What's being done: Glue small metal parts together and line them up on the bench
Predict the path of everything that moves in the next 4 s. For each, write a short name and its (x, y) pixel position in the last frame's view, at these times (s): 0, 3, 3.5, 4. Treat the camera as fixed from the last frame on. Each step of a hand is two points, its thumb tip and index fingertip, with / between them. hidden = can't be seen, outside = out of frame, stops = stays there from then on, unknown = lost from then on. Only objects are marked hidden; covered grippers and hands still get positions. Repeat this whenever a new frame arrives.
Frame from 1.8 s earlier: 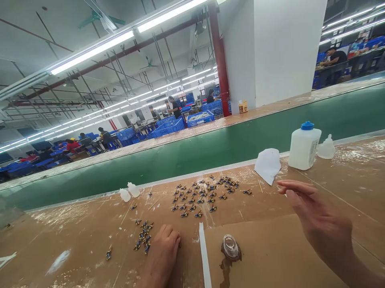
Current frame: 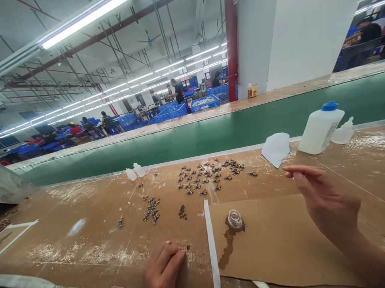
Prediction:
right hand: (294, 174)/(289, 170) (297, 175)/(288, 172) (307, 174)/(296, 172) (309, 176)/(302, 173)

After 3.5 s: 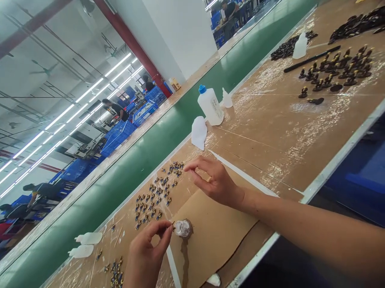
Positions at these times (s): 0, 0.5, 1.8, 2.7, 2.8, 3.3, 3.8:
small blue and gold metal part: (175, 227) (178, 224) outside outside stops
left hand: (172, 227)/(172, 227) (176, 224)/(175, 225) outside outside outside outside outside

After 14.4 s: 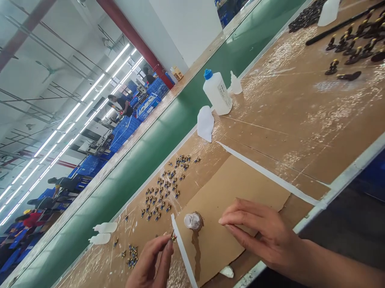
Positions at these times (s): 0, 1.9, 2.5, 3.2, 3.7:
small blue and gold metal part: (173, 237) (164, 282) (166, 278) stops
left hand: (174, 246)/(173, 236) (163, 284)/(160, 286) (164, 281)/(161, 282) stops

